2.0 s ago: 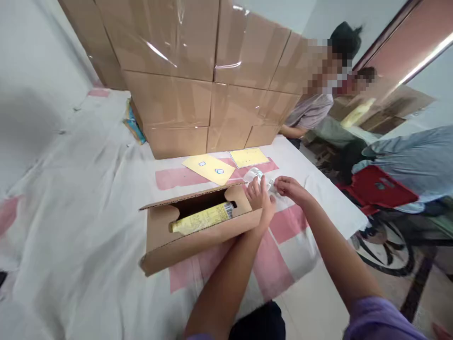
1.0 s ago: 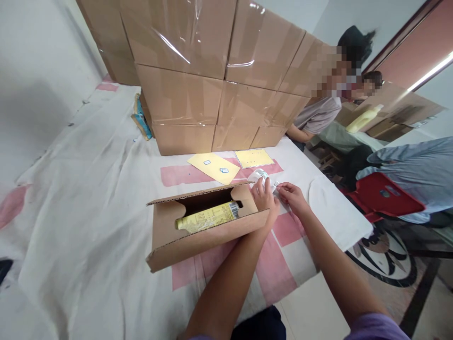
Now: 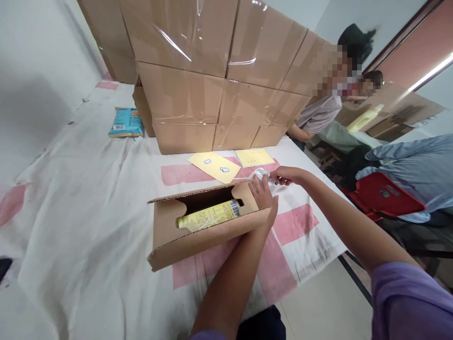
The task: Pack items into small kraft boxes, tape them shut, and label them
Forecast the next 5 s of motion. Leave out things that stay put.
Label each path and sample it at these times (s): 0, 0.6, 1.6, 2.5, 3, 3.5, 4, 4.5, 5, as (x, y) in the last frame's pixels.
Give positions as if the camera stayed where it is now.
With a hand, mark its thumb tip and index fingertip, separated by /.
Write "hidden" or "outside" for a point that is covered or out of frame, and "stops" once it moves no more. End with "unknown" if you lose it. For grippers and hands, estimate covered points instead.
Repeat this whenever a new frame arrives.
left hand: (275, 195)/(264, 176) (270, 194)/(262, 176) (272, 193)/(266, 175) (271, 194)/(265, 175) (271, 193)/(265, 176) (271, 193)/(263, 173) (267, 187)/(262, 172) (267, 175)/(261, 172) (267, 176)/(262, 173)
right hand: (269, 180)/(275, 179) (267, 181)/(272, 181) (270, 186)/(277, 180) (278, 190)/(281, 190) (278, 192)/(281, 194) (277, 190)/(276, 193) (277, 186)/(276, 190) (276, 186)/(281, 193) (277, 189)/(277, 192)

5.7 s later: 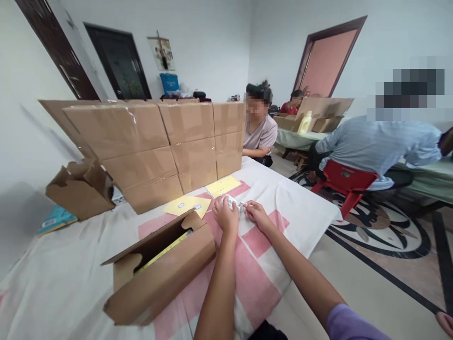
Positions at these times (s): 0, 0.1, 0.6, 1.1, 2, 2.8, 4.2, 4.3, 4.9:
small kraft box: (161, 264) (161, 264) (161, 264) (167, 270) (182, 267) (190, 282) (191, 278) stops
strip of clear tape: (241, 206) (245, 208) (233, 252) (226, 276) (200, 272) (193, 250) (195, 251) (196, 253) (196, 256)
left hand: (235, 202)/(229, 198) (240, 207)/(235, 200) (187, 289)/(187, 276) (155, 267)/(165, 253) (196, 273)/(185, 246) (200, 288)/(191, 262) stops
right hand: (244, 206)/(246, 208) (247, 207)/(247, 206) (231, 256)/(228, 239) (230, 274)/(226, 254) (202, 260)/(201, 259) (200, 251)/(190, 235) (194, 250)/(204, 253) (195, 252)/(207, 253) (214, 256)/(205, 242)

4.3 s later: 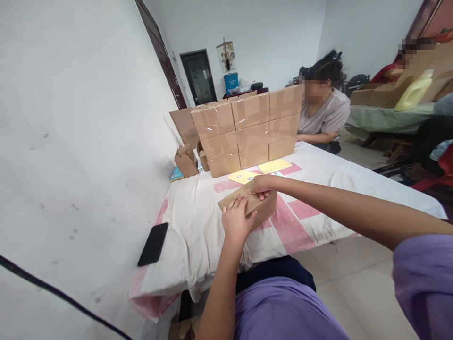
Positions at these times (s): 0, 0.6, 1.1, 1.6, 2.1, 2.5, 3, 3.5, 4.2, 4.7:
small kraft box: (248, 206) (247, 204) (246, 201) (248, 201) (244, 201) (247, 198) stops
small white label: hidden hidden hidden hidden (238, 175) (238, 175) (238, 175) (236, 175) (229, 162) (212, 192)
left hand: (253, 211)/(248, 199) (253, 212)/(248, 199) (253, 211)/(248, 199) (252, 211)/(247, 199) (250, 211)/(247, 199) (248, 212)/(244, 198) (217, 186)/(216, 190) (200, 188)/(200, 193) (192, 180)/(193, 183) (209, 204)/(213, 196)
right hand: (250, 195)/(258, 197) (262, 198)/(256, 192) (267, 203)/(254, 202) (271, 206)/(257, 201) (260, 193)/(250, 189) (266, 182)/(259, 185) unknown

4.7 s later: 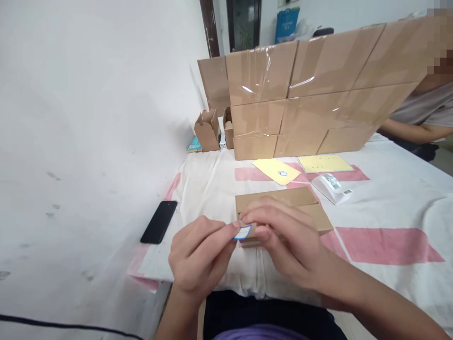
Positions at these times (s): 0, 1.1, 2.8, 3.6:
small white label: (242, 232) (230, 244) (231, 241) (228, 239)
right hand: (255, 231)/(244, 233) (237, 247)/(232, 257) (239, 242)/(226, 242) (226, 252)/(239, 257)

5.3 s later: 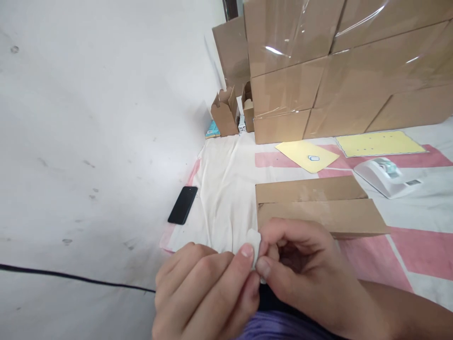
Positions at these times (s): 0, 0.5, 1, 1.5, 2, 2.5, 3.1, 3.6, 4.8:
small white label: (253, 246) (254, 261) (255, 266) (255, 262) (259, 254) (300, 203) outside outside (405, 208)
small blue-edged label piece: hidden hidden hidden hidden (242, 253) (251, 183) (303, 151) (289, 151) (288, 151)
right hand: (238, 265)/(262, 272) (248, 266)/(257, 282) (255, 267)/(264, 285) (262, 267)/(277, 285) (273, 254)/(287, 269) (319, 201)/(337, 216) outside outside (424, 215)/(432, 228)

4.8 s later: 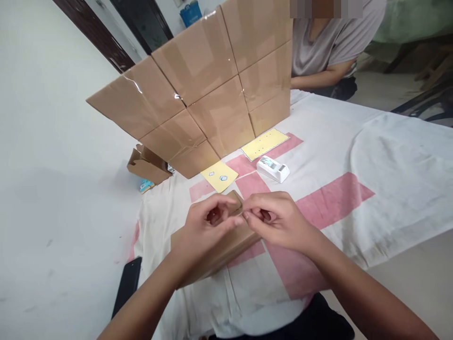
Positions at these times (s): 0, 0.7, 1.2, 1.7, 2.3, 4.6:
small kraft box: (216, 241) (232, 215) (238, 205) (239, 202) (236, 208) (308, 86)
small white label: (241, 213) (253, 204) (252, 206) (251, 206) (252, 206) (318, 95)
left hand: (240, 219)/(233, 206) (235, 251)/(230, 202) stops
right hand: (249, 214)/(255, 222) (257, 213)/(257, 219) (257, 214)/(260, 222) (257, 219)/(254, 224) (264, 230)/(245, 212) (273, 128)/(290, 105)

